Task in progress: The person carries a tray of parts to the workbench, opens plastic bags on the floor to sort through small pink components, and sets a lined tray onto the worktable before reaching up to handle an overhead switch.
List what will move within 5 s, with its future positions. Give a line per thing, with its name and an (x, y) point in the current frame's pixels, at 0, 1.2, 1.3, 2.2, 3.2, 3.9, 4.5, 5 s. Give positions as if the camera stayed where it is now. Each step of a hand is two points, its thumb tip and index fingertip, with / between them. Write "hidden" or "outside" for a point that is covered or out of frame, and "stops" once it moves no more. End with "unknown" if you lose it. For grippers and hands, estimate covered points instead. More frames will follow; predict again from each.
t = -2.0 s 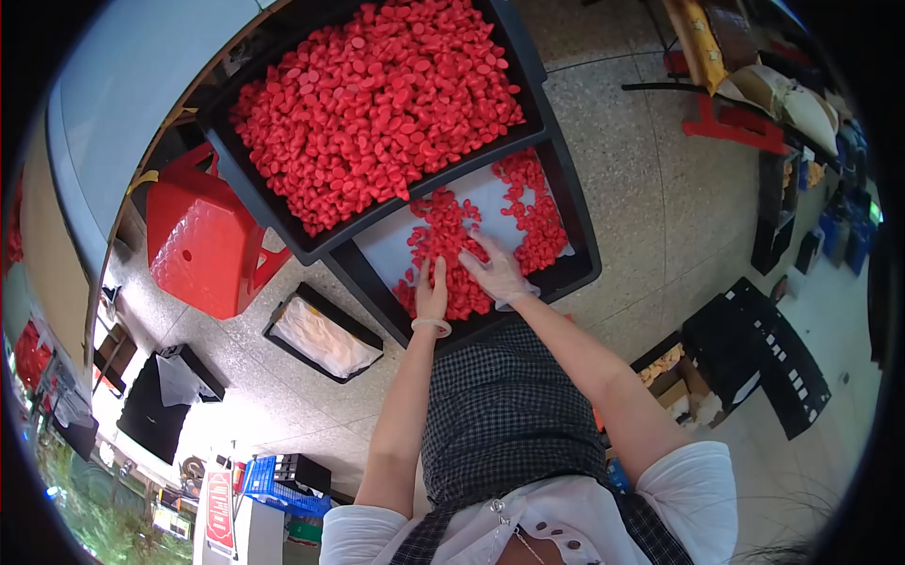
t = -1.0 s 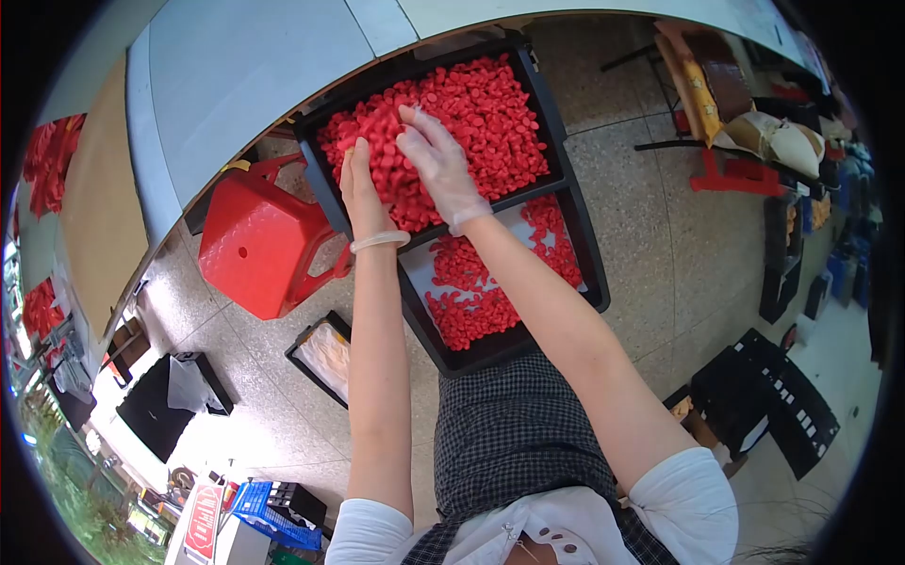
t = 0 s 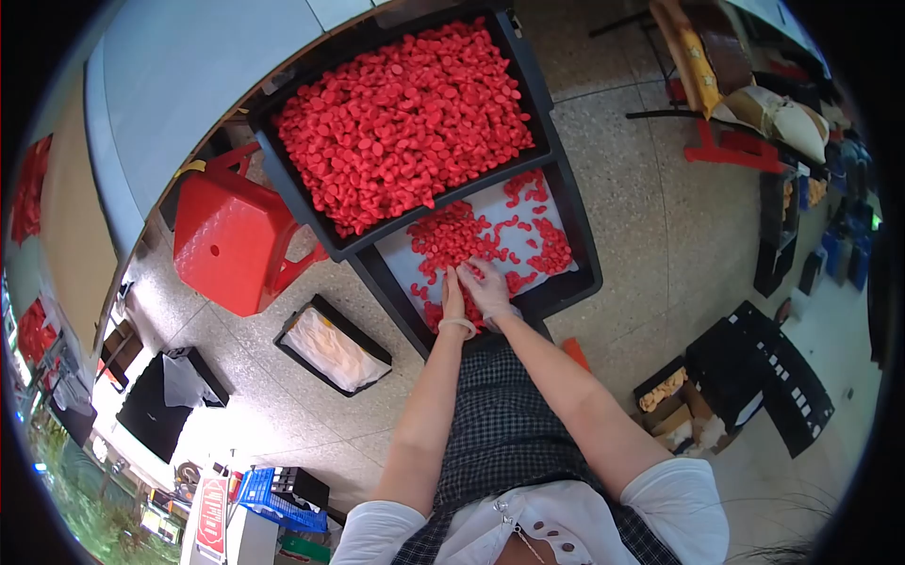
small black tray full of red parts: (403, 127) (406, 116) (407, 116) (658, 315) hidden hidden hidden hidden
left hand: (447, 267)/(455, 269) (276, 177)/(248, 191) (269, 175)/(283, 176) (539, 426)/(553, 361) unknown
right hand: (461, 271)/(469, 260) (546, 58)/(544, 60) (531, 60)/(532, 67) (722, 261)/(712, 262) unknown

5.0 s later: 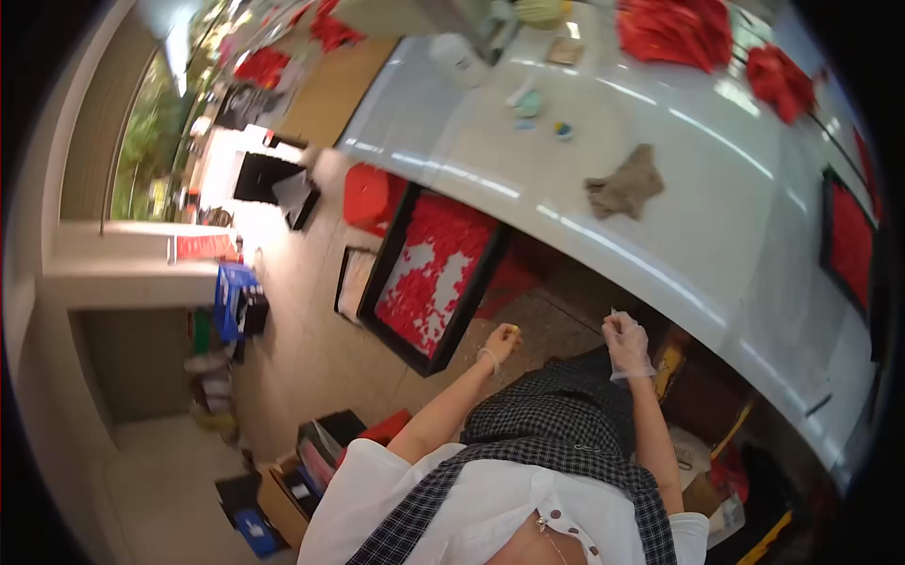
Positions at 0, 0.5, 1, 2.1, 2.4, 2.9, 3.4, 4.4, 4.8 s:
left hand: (519, 332)/(519, 333) (420, 534)/(422, 532) (447, 509)/(455, 507) (343, 460)/(346, 456) (315, 448)/(318, 447) (321, 471)/(337, 466) (345, 495)/(358, 499) (343, 502)/(345, 501) (297, 488)/(300, 487)
right hand: (609, 325)/(613, 322) (500, 385)/(506, 380) (403, 406)/(409, 403) (315, 478)/(313, 484) (325, 470)/(329, 471) (285, 429)/(288, 429) (313, 497)/(305, 501) (312, 497)/(315, 497) (281, 465)/(282, 465)

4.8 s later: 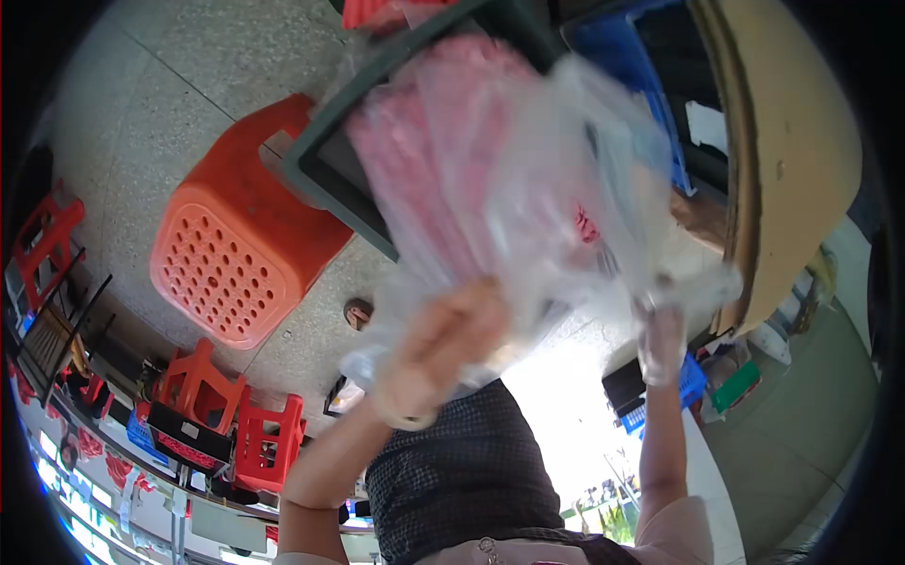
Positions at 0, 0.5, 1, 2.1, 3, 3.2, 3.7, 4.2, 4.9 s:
clear plastic bag of pink parts: (488, 184) (482, 253) (501, 238) (431, 221) (465, 222) (458, 220) (455, 222) (462, 220) (474, 225)
left hand: (469, 338)/(475, 304) (572, 505)/(570, 499) (285, 238)/(294, 226) (248, 253)/(266, 211) (400, 126)/(379, 110) (385, 133)/(363, 116) (394, 146)/(371, 130) (420, 181)/(398, 147) (536, 410)/(547, 353)
right hand: (646, 306)/(651, 294) (660, 364)/(654, 350) (658, 337)/(701, 316) (468, 200)/(481, 174) (497, 233)/(504, 215) (490, 214)/(496, 194) (502, 247)/(498, 235) (547, 281)/(578, 261) (521, 462)/(514, 454)

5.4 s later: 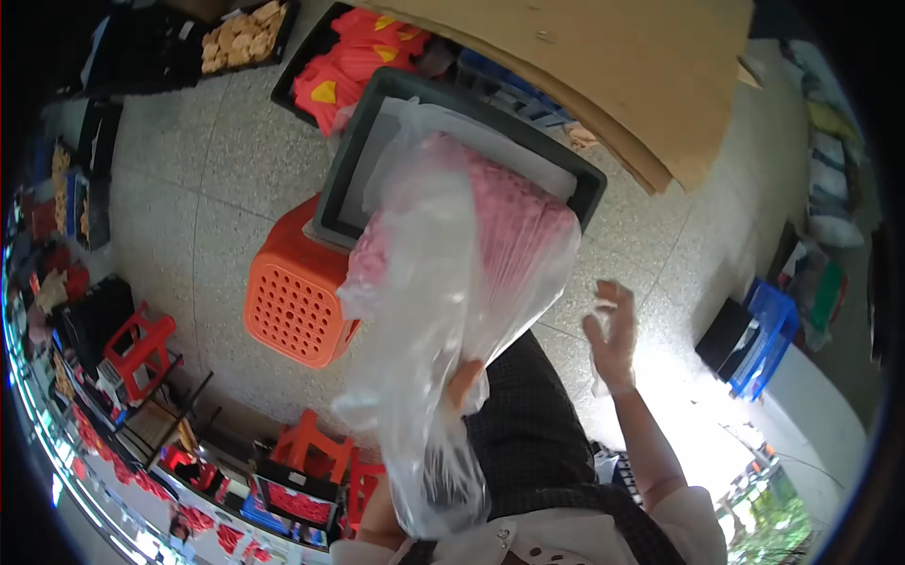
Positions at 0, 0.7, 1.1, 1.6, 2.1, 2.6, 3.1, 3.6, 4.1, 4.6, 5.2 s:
clear plastic bag of pink parts: (455, 268) (416, 398) (419, 375) (412, 360) (402, 418) stops
gray-green tub with white liner: (455, 184) (455, 184) (453, 202) (461, 223) (528, 346) (390, 394) (311, 485) (292, 531) (291, 562) (583, 511) (583, 511)
left hand: (461, 389)/(448, 361) (435, 522)/(427, 515) (417, 412)/(413, 409) (443, 413)/(422, 414) (552, 405)/(495, 385) (468, 497)/(426, 489) (365, 537)/(362, 525) (312, 541)/(310, 534) (307, 561)/(305, 554) (315, 557)/(315, 548) (318, 518)/(324, 516)
right hand: (584, 318)/(604, 286) (554, 298)/(569, 295) (539, 272)/(537, 270) (563, 305)/(558, 296) (638, 414)/(636, 408) (573, 441)/(571, 422) (309, 513)/(296, 498) (244, 512)/(249, 505) (211, 494)/(212, 490) (249, 497)/(246, 491) (265, 488)/(262, 487)

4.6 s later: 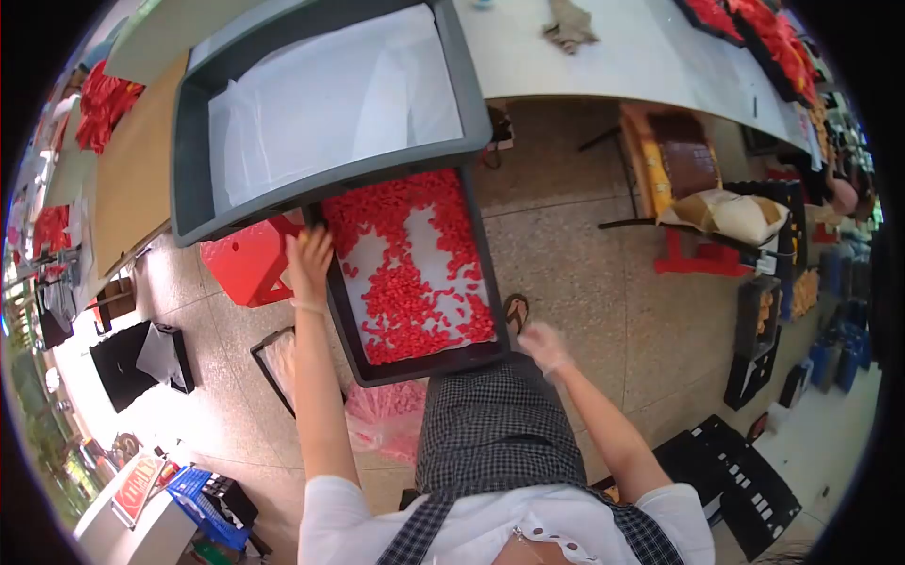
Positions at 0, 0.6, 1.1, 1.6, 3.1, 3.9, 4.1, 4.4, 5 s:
large lined black tray with red parts: (410, 266) (428, 252) (483, 340) (412, 475) (534, 451) stops
orange plastic stool: (507, 512) (507, 512) (507, 512) (507, 512) (507, 512) (445, 513) (444, 508) (456, 468) (449, 505)
left hand: (295, 239)/(310, 228) (354, 265)/(344, 259) (418, 291)/(414, 279) (374, 437)/(373, 429) (484, 446)/(480, 441) (445, 507)/(454, 491) (447, 506)/(458, 493) (470, 492)/(476, 480) (436, 513)/(440, 511)
right hand: (525, 344)/(531, 336) (485, 246)/(490, 238) (507, 372)/(514, 373) (433, 487)/(438, 485) (436, 476)/(434, 474) (338, 473)/(333, 467) (338, 476)/(333, 470) (343, 504)/(342, 500) (364, 511)/(355, 519)

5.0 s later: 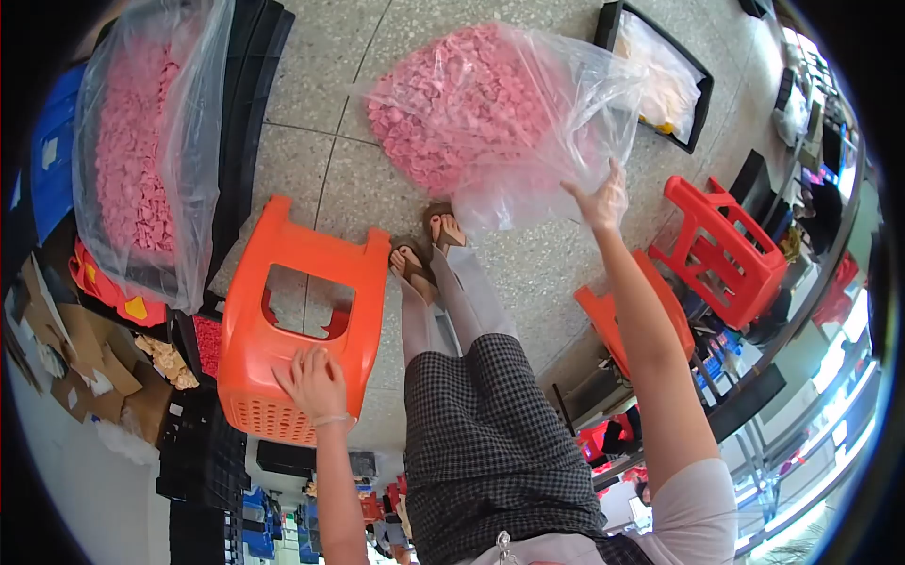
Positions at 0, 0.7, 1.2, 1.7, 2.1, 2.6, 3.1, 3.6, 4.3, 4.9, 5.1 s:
orange plastic stool: (303, 332) (275, 358) (240, 374) stops
clear plastic bag of pink parts: (146, 148) (146, 148) (158, 161) (197, 164) (191, 161) (201, 164) (196, 162) (134, 162) stops
small pink plastic piece: hidden hidden hidden hidden hidden hidden (161, 184) (129, 214) (120, 223) stops
small pink plastic piece: hidden hidden hidden hidden hidden (202, 161) (171, 169) (142, 181) (125, 194) stops
left hand: (330, 362)/(322, 353) (331, 369)/(323, 364) (191, 221)/(187, 209) (154, 211)/(137, 191) (124, 187)/(108, 178) (164, 161)/(162, 150) (163, 182)/(158, 174) (119, 224)/(134, 198) (110, 241)/(122, 211) (109, 247)/(113, 216) (111, 250)/(113, 217)
right hand: (572, 181)/(617, 157) (577, 214)/(597, 187) (196, 146)/(192, 128) (216, 155)/(208, 140) (202, 130)/(197, 111) (201, 175)/(208, 162) (168, 183)/(179, 169) (137, 213)/(146, 164) (119, 230)/(127, 177) stops

